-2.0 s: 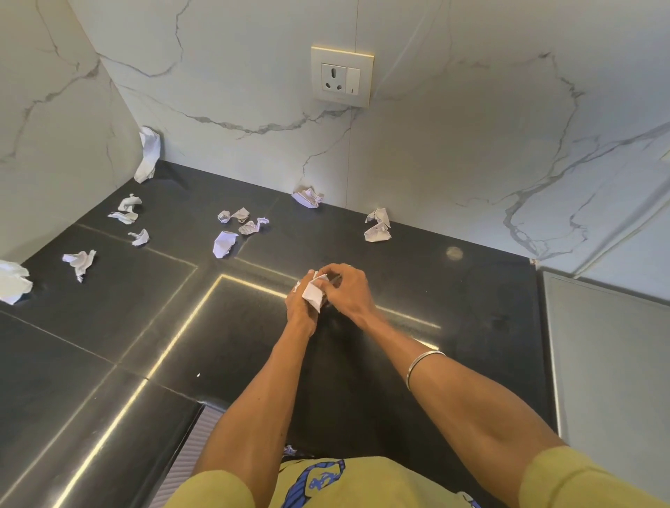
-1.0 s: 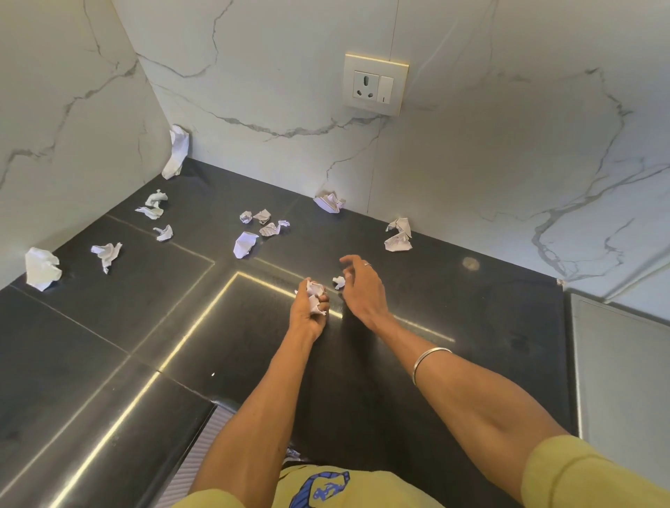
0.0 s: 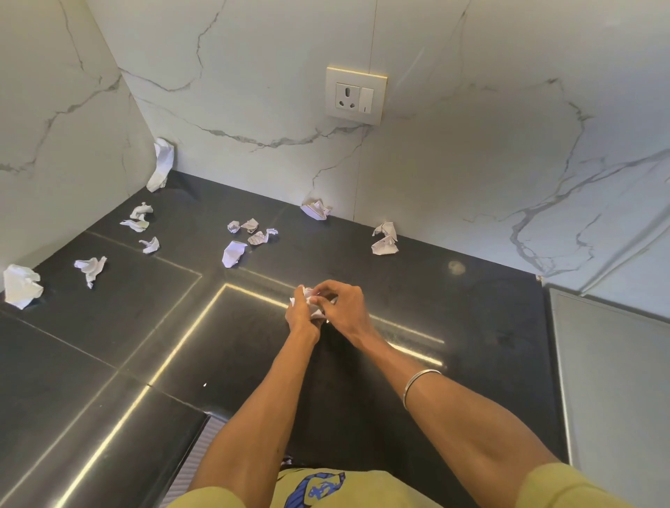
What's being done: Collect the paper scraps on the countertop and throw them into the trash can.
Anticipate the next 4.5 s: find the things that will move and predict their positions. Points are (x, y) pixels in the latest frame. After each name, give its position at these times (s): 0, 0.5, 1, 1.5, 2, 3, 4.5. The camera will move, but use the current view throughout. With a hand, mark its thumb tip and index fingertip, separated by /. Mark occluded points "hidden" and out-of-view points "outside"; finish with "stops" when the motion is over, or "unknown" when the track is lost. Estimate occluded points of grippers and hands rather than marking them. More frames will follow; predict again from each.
bunch of white paper scraps: (312, 304) (324, 291) (340, 275) (339, 269) (340, 268) (356, 293) outside
curled white paper scrap: (385, 238) (385, 238) (385, 238) (382, 235) (381, 243) (378, 284) hidden
left hand: (305, 288)/(313, 294) (322, 278)/(324, 289) (340, 260)/(339, 270) (340, 254)/(342, 266) (341, 254)/(343, 265) (352, 277)/(356, 287) outside
right hand: (313, 299)/(312, 296) (321, 300)/(327, 296) (372, 274)/(377, 260) (383, 250)/(383, 223) (379, 254)/(384, 244) (370, 281)/(361, 288) outside

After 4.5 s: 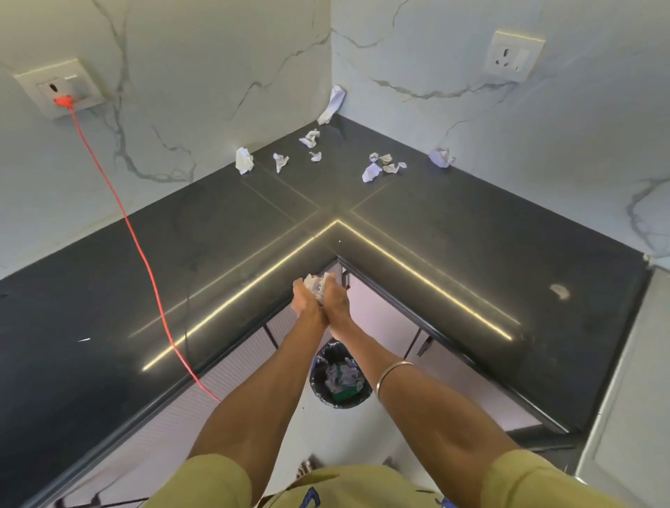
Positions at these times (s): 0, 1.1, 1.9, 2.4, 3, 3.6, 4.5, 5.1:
bunch of white paper scraps: (316, 286) (344, 377) hidden hidden hidden hidden hidden hidden
twisted two-lobed paper scrap: (394, 168) (394, 168) (394, 168) (394, 168) (394, 168) (394, 168) (394, 168) (379, 175)
left hand: (307, 279)/(319, 282) (333, 366)/(345, 372) (339, 357)/(341, 364) (332, 340)/(330, 348) (336, 258)/(334, 250) (361, 219)/(353, 211) (366, 176)/(357, 171) (369, 170)/(373, 171)
right hand: (327, 280)/(310, 290) (355, 374)/(345, 376) (361, 366)/(360, 370) (364, 336)/(367, 337) (372, 257)/(368, 262) (404, 213)/(399, 217) (397, 180)/(404, 164) (387, 172)/(387, 167)

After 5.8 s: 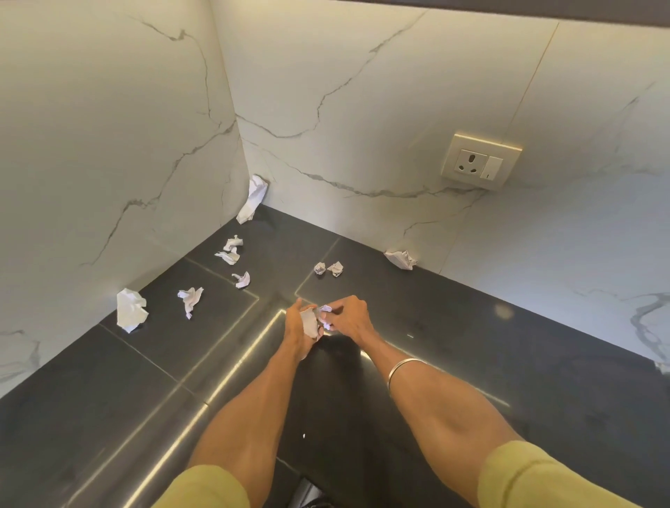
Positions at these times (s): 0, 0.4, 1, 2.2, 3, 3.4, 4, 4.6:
crumpled lavender-white paper scrap: (310, 323) (304, 337) (307, 310) (292, 299) (297, 296) (303, 301) (341, 318) (362, 284)
small crumpled paper ball: (319, 268) (319, 268) (319, 268) (294, 297) hidden hidden hidden hidden
small crumpled paper scrap: (336, 268) (336, 268) (336, 268) (336, 268) (308, 274) (317, 279) hidden hidden
left hand: (304, 303)/(320, 311) (302, 313)/(317, 326) (309, 291)/(314, 298) (278, 279)/(298, 284) (288, 278)/(305, 287) (291, 281)/(312, 291) (339, 298)/(349, 303) (364, 269)/(367, 272)
right hand: (320, 314)/(321, 318) (311, 337)/(308, 328) (338, 303)/(326, 296) (293, 300)/(292, 295) (311, 285)/(305, 270) (316, 278)/(314, 273) (342, 301)/(338, 298) (398, 278)/(400, 254)

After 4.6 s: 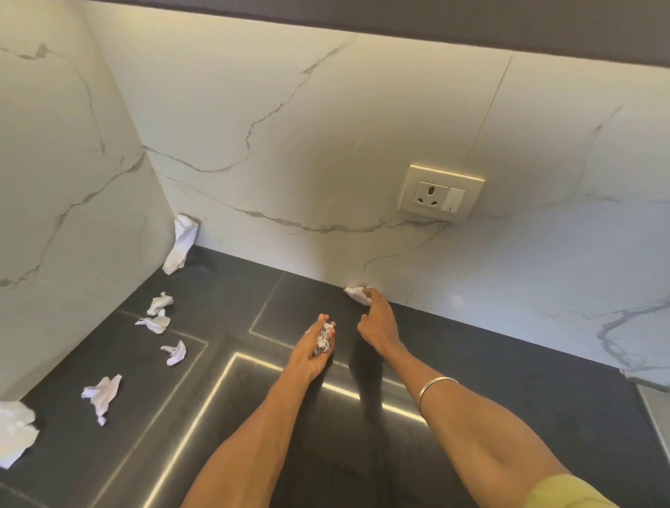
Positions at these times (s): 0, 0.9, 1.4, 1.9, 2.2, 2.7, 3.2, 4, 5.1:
crumpled lavender-white paper scrap: (325, 338) (320, 356) (293, 409) (242, 477) (184, 505) outside outside outside outside
pinkish crumpled paper wad: (359, 294) (345, 330) (289, 384) (240, 444) (184, 472) hidden hidden hidden hidden
Y-shaped crumpled paper scrap: (102, 396) (102, 396) (102, 396) (102, 396) (102, 396) (102, 396) (97, 400) (114, 425) outside
left hand: (324, 320)/(329, 321) (315, 333)/(325, 337) (277, 377)/(301, 380) (235, 437)/(251, 440) (177, 474)/(187, 479) outside (34, 493)/(57, 475) (42, 496)/(57, 483) outside
right hand: (364, 323)/(363, 293) (355, 334)/(352, 328) (291, 402)/(291, 378) (243, 472)/(242, 448) (181, 500)/(185, 480) (108, 472)/(95, 460) (99, 419)/(73, 389) (107, 428)/(92, 432) outside

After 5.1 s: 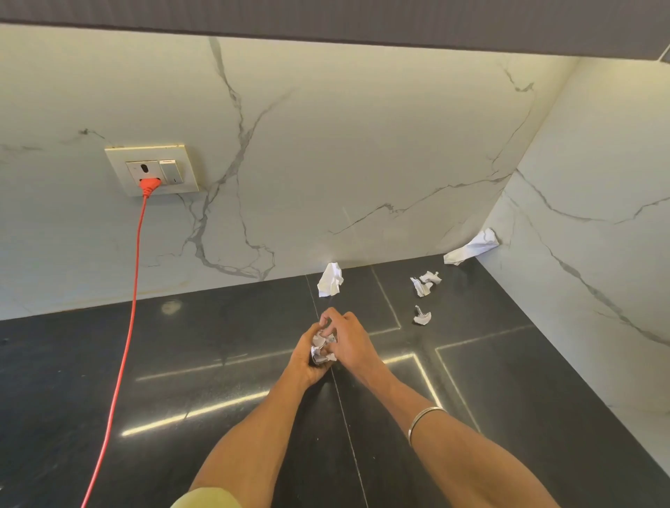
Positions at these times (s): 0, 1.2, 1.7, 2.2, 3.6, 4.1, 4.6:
crumpled lavender-white paper scrap: (322, 349) (318, 323) (320, 327) (336, 334) (370, 318) stops
large white paper scrap: (330, 280) (326, 281) (343, 304) (408, 311) hidden hidden hidden
left hand: (327, 324)/(334, 331) (324, 301)/(327, 306) (326, 307)/(327, 310) (345, 315)/(343, 321) (383, 301)/(381, 306) stops
right hand: (326, 345)/(322, 330) (318, 298)/(323, 276) (343, 316)/(350, 294) (409, 318)/(411, 312) (429, 287)/(430, 279) (417, 295)/(427, 291) (431, 299)/(433, 289)

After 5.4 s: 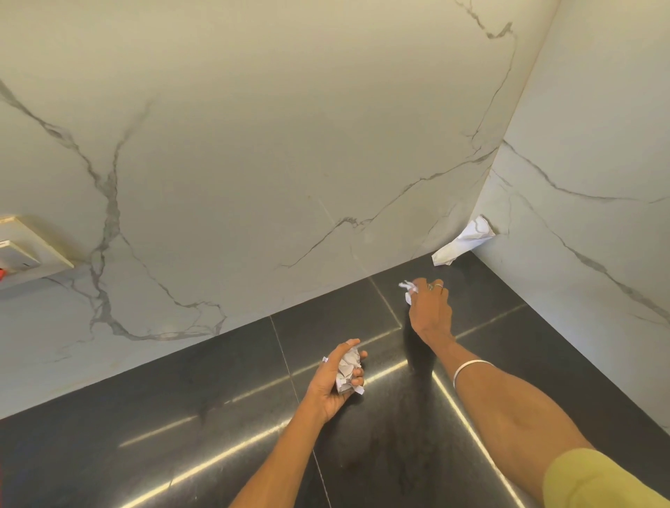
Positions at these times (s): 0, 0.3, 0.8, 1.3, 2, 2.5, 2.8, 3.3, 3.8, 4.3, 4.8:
crumpled lavender-white paper scrap: (349, 371) (349, 371) (366, 348) (389, 331) (387, 326) (385, 331) (390, 346) (431, 389) (473, 477) outside outside
small folded white paper scrap: (407, 287) (407, 299) (457, 297) (485, 260) (471, 242) hidden hidden hidden hidden hidden hidden
long white paper strip: (464, 241) (464, 241) (464, 241) (464, 241) (457, 242) (456, 275) (466, 294) (483, 354) (531, 436) outside outside
left hand: (359, 347)/(364, 347) (360, 347)/(363, 347) (375, 325)/(374, 330) (402, 309)/(398, 316) (393, 309)/(398, 319) (391, 315)/(394, 326) (398, 327)/(400, 341) (450, 365)/(444, 371) (503, 454)/(492, 461) outside outside
right hand: (413, 296)/(420, 288) (405, 305)/(422, 296) (455, 297)/(461, 301) (483, 257)/(478, 269) (463, 238)/(459, 248) (460, 262)/(480, 264) (471, 280)/(485, 277) (494, 344)/(498, 334) (546, 437)/(545, 416) outside outside

